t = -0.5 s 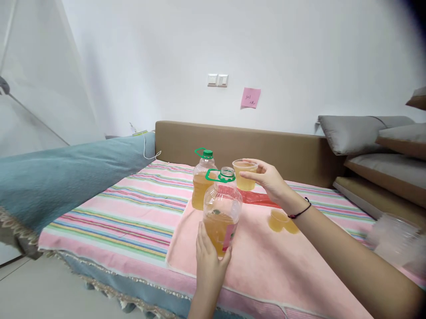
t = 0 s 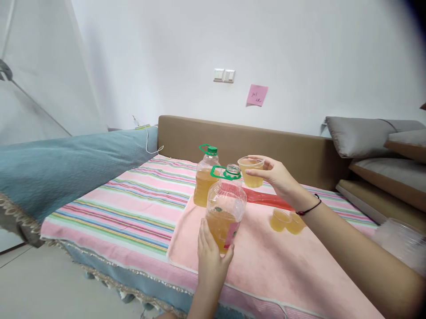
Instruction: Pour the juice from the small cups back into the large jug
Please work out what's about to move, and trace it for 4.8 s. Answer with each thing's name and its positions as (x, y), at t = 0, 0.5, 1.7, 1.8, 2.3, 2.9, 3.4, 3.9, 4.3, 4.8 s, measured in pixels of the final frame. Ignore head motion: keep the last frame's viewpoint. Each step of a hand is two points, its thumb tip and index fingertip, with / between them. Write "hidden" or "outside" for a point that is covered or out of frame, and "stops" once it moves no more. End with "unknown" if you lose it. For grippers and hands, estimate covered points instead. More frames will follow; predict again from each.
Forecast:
small clear plastic cup: (252, 171) (253, 170) (253, 165) (253, 165) (252, 162) (252, 160) (251, 159) (249, 157) (247, 155) (238, 156)
right hand: (245, 171)/(247, 157) (245, 172)/(246, 157) (244, 172)/(244, 154) (244, 172)/(243, 154) (244, 172)/(241, 155) (244, 170)/(241, 155) (246, 168)/(239, 150) (241, 167)/(236, 149) (239, 166)/(234, 149) (239, 155)/(221, 161)

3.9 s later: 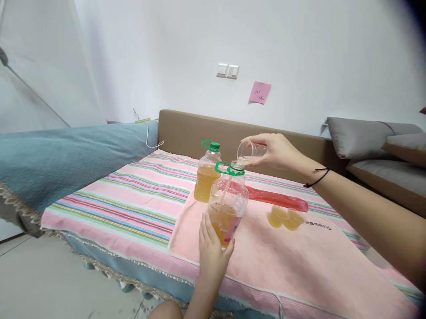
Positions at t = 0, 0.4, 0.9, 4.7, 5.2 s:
large uncapped plastic jug with green handle: (228, 206) (229, 205) (229, 205) hidden (221, 199)
small clear plastic cup: (253, 153) (251, 151) (243, 151) hidden hidden
right hand: (245, 163)/(240, 145) (242, 162)/(238, 145) (244, 151)/(226, 156) (335, 230)/(343, 216) (292, 214)/(298, 208)

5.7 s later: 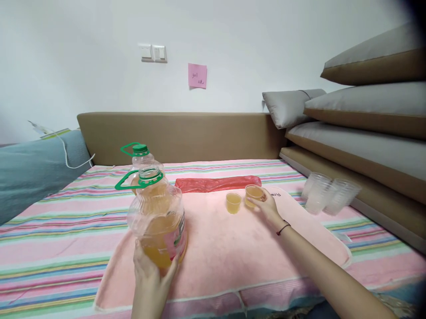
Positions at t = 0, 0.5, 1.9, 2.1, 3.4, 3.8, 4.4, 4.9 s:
large uncapped plastic jug with green handle: (158, 222) (160, 223) (164, 226) (165, 225) stops
small clear plastic cup: (253, 197) (240, 181) (167, 180) (169, 178) (172, 170) (173, 168) (168, 166) (167, 164)
right hand: (248, 198)/(253, 187) (233, 182)/(236, 165) (154, 183)/(162, 163) (157, 183)/(165, 162) (160, 180)/(164, 158) (160, 179)/(165, 156) (157, 180)/(159, 158) (160, 178)/(159, 155)

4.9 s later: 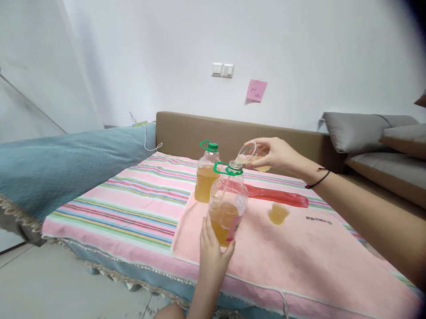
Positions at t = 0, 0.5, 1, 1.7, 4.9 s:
large uncapped plastic jug with green handle: (228, 205) (228, 205) (228, 205) (228, 205) (218, 198)
small clear plastic cup: (254, 157) (253, 155) (253, 154) (245, 151) hidden
left hand: (229, 239)/(208, 215) (229, 239)/(209, 214) (229, 239)/(209, 215) (229, 239)/(208, 215) (231, 214)/(209, 201)
right hand: (247, 165)/(244, 149) (250, 164)/(243, 147) (248, 164)/(241, 147) (240, 162)/(231, 151) (297, 222)/(303, 208)

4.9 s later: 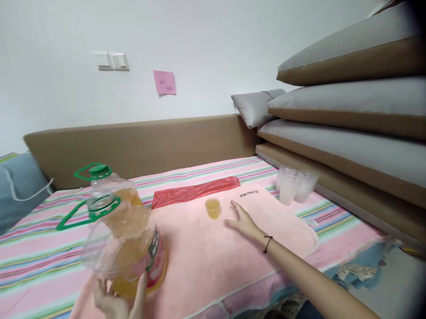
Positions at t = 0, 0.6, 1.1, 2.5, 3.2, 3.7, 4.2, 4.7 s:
large uncapped plastic jug with green handle: (122, 250) (129, 250) (131, 252) (137, 254) stops
small clear plastic cup: (213, 208) (214, 210) (203, 199) (133, 203) (134, 202) (135, 201) (133, 198) (136, 194)
left hand: (144, 263)/(112, 260) (145, 279)/(106, 277) (143, 283)/(102, 281) (141, 293)/(107, 288) (143, 296)/(108, 286) stops
right hand: (226, 220)/(230, 201) (205, 214)/(213, 201) (191, 203)/(198, 187) (101, 218)/(119, 190) (102, 218)/(117, 191) (104, 218)/(117, 189) (103, 219)/(113, 189) (108, 215)/(116, 185)

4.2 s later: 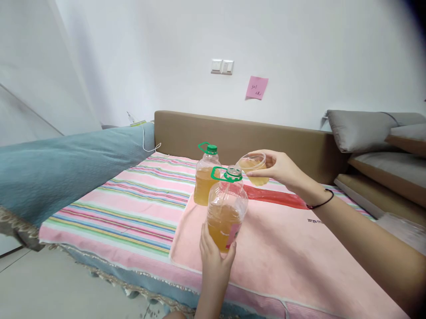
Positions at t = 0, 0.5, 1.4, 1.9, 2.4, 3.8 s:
small clear plastic cup: (254, 169) (254, 167) (253, 163) (252, 161) (252, 160) (244, 156)
right hand: (246, 174)/(246, 158) (246, 174)/(245, 156) (244, 173)/(242, 156) (244, 171)/(241, 157) (244, 171)/(241, 156) (240, 169)/(231, 156)

